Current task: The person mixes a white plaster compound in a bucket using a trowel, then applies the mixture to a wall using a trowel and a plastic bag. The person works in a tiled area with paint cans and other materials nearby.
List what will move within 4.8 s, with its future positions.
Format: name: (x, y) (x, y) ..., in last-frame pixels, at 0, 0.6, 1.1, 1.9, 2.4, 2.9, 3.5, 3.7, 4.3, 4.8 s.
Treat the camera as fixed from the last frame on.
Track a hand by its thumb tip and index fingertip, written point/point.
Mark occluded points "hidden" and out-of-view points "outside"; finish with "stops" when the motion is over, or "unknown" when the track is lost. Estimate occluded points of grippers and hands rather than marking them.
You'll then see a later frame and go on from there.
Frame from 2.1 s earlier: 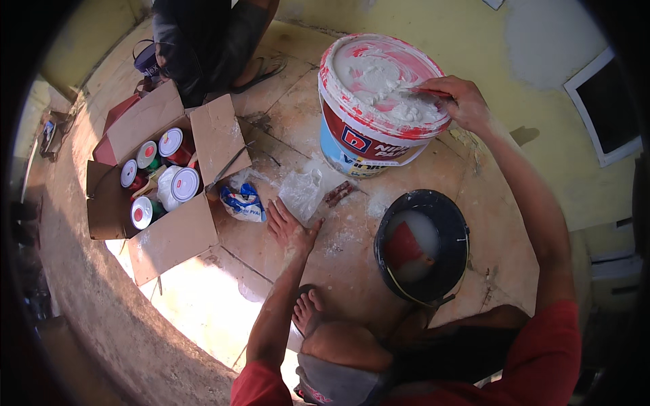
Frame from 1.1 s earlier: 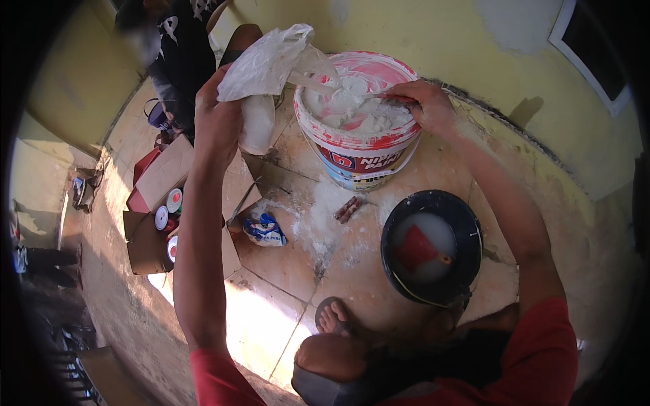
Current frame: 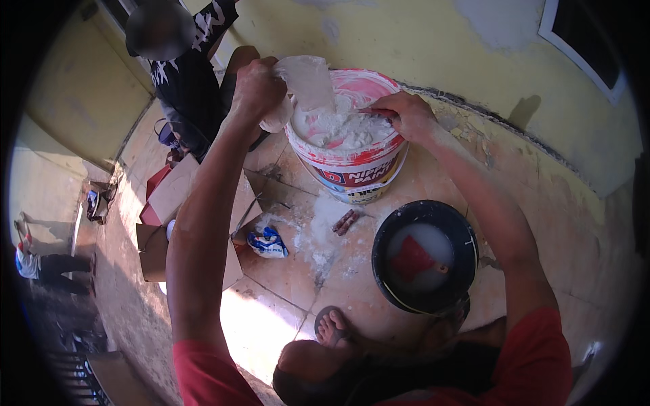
clear plastic bag of white powder: (297, 89) (292, 91) (303, 91) (270, 190) (279, 230) (272, 238) stops
red plastic scraper: (374, 112) (373, 116) (371, 116) (377, 112) (402, 122) (322, 107) (334, 113) (320, 110) (309, 100) (347, 86)
left hand: (279, 84)/(282, 70) (291, 78)/(285, 78) (303, 79)/(299, 80) (260, 197)/(258, 175) (283, 249)/(277, 234) (286, 168)/(275, 156) (301, 152)/(286, 146) (307, 148)/(293, 142) stops
right hand: (395, 118)/(375, 106) (392, 120)/(368, 110) (389, 119)/(371, 111) (393, 114)/(374, 109) (416, 119)/(394, 124) (341, 110)/(330, 105) (348, 106)/(329, 108) (337, 107)/(318, 107) (325, 95)/(313, 95) (359, 91)/(355, 85)

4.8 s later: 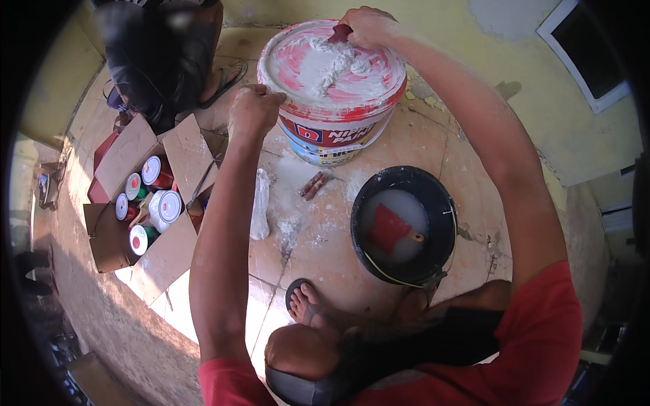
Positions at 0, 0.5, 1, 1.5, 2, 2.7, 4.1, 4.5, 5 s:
red plastic scraper: (340, 35) (334, 25) (297, 31) (374, 35) (337, 31) (352, 55) (386, 41) (371, 50) (390, 44)
red plastic scraper: (387, 228) (387, 228) (387, 228) (387, 228) (387, 228) (387, 228) (384, 224) (412, 207) (294, 65)
left hand: (284, 96)/(266, 91) (286, 95)/(269, 92) (289, 95)/(268, 91) (288, 93)/(267, 90) (285, 93)/(265, 89) (288, 93)/(265, 89) (392, 242)/(401, 220) (404, 220)/(405, 210) (279, 53)/(279, 58)
right hand: (354, 41)/(349, 35) (329, 25)/(340, 24) (312, 34)/(312, 32) (377, 41)/(380, 32) (342, 39)/(335, 33) (354, 55)/(356, 49) (395, 51)/(387, 40) (385, 47)/(384, 35) (387, 37)/(393, 38)

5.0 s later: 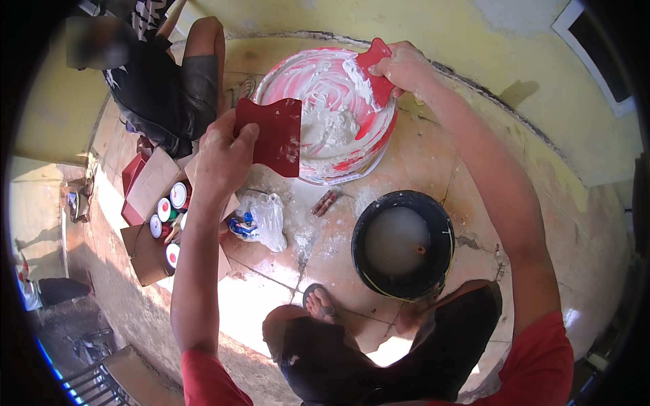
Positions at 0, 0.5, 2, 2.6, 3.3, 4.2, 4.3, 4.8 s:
red plastic scraper: (374, 73) (380, 98) (346, 143) (325, 63) outside outside outside (403, 54)
red plastic scraper: (270, 135) (241, 52) (294, 146) (274, 102) (269, 48) outside outside outside
left hand: (254, 128)/(257, 126) (241, 62)/(237, 63) (281, 146)/(276, 150) (267, 99)/(275, 98) (261, 43)/(278, 41) outside outside outside
right hand: (368, 68)/(378, 63) (383, 100)/(389, 98) (339, 143)/(350, 149) (336, 67)/(338, 65) outside outside (354, 3)/outside (404, 68)/(401, 64)

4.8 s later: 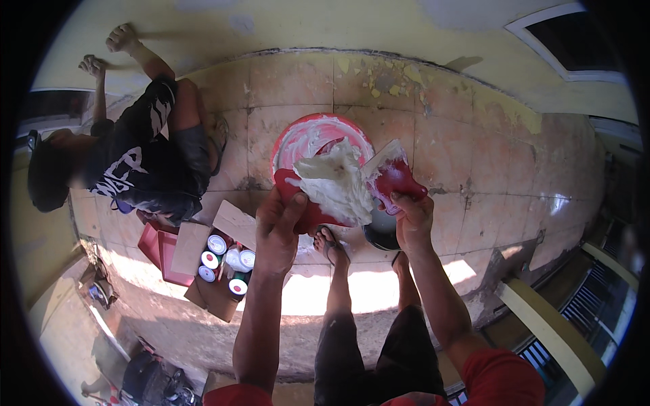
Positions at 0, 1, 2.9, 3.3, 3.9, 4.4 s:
red plastic scraper: (393, 178) (457, 213) (608, 277) (621, 245) (622, 225) (625, 215)
red plastic scraper: (310, 197) (306, 242) (629, 237) (631, 215) (632, 201) (632, 194)
left hand: (300, 194)/(305, 179) (279, 241)/(290, 214) (632, 235)/(630, 231) (633, 213)/(632, 211) (633, 200)/(632, 198) (633, 192)/(632, 191)
right hand: (396, 196)/(392, 184) (463, 238)/(461, 206) (608, 280)/(608, 277) (621, 248)/(620, 246) (622, 229)/(621, 227) (625, 218)/(625, 217)

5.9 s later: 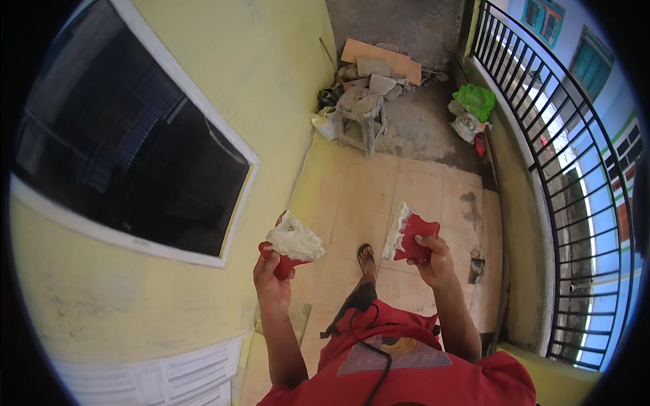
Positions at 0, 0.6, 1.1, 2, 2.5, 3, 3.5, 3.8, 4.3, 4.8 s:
red plastic scraper: (410, 234) (411, 93) (353, 45) (330, 43) (342, 37) (351, 31) (353, 30) (349, 34) (325, 50) (306, 61)
red plastic scraper: (288, 247) (339, 76) (321, 48) (308, 35) (319, 37) (327, 37) (326, 36) (324, 38) (300, 54) (286, 67)
left hand: (277, 255)/(277, 241) (329, 75)/(329, 76) (314, 47)/(316, 48) (302, 34)/(304, 35) (313, 34)/(315, 36) (320, 34)/(321, 36) (322, 35)/(322, 36) (321, 38)/(321, 38) (297, 53)/(294, 55) (282, 65)/(280, 66)
right hand: (421, 240)/(415, 234) (417, 92)/(414, 93) (356, 42)/(353, 45) (332, 40)/(329, 43) (342, 36)/(341, 39) (351, 27)/(349, 30) (353, 26)/(352, 30) (349, 31)/(348, 35) (329, 48)/(325, 50) (304, 65)/(306, 61)

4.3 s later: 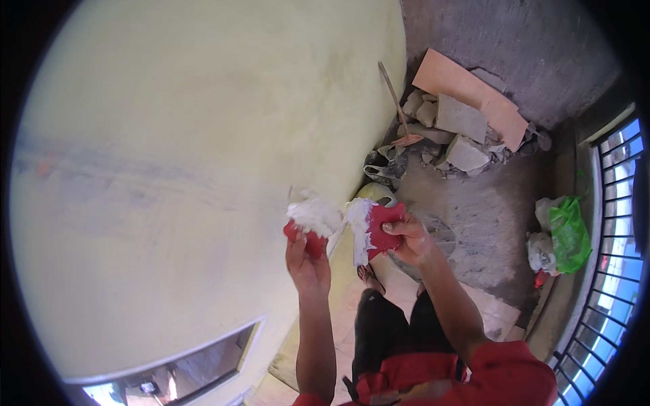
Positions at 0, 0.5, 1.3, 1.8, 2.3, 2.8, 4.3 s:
red plastic scraper: (376, 227) (339, 137) (336, 123) (282, 209) (280, 225) (264, 217) (234, 231)
red plastic scraper: (311, 223) (287, 208) (282, 166) (266, 173) (259, 182) (256, 193) (202, 231)
left hand: (299, 236)/(296, 219) (275, 217)/(274, 205) (269, 176)/(272, 165) (256, 182)/(263, 173) (250, 194)/(256, 184) (247, 204)/(252, 191) (185, 247)/(193, 228)
right hand: (386, 224)/(375, 217) (335, 150)/(341, 138) (336, 137)/(332, 122) (290, 222)/(290, 203) (283, 227)/(288, 214) (267, 220)/(275, 201) (232, 241)/(242, 225)

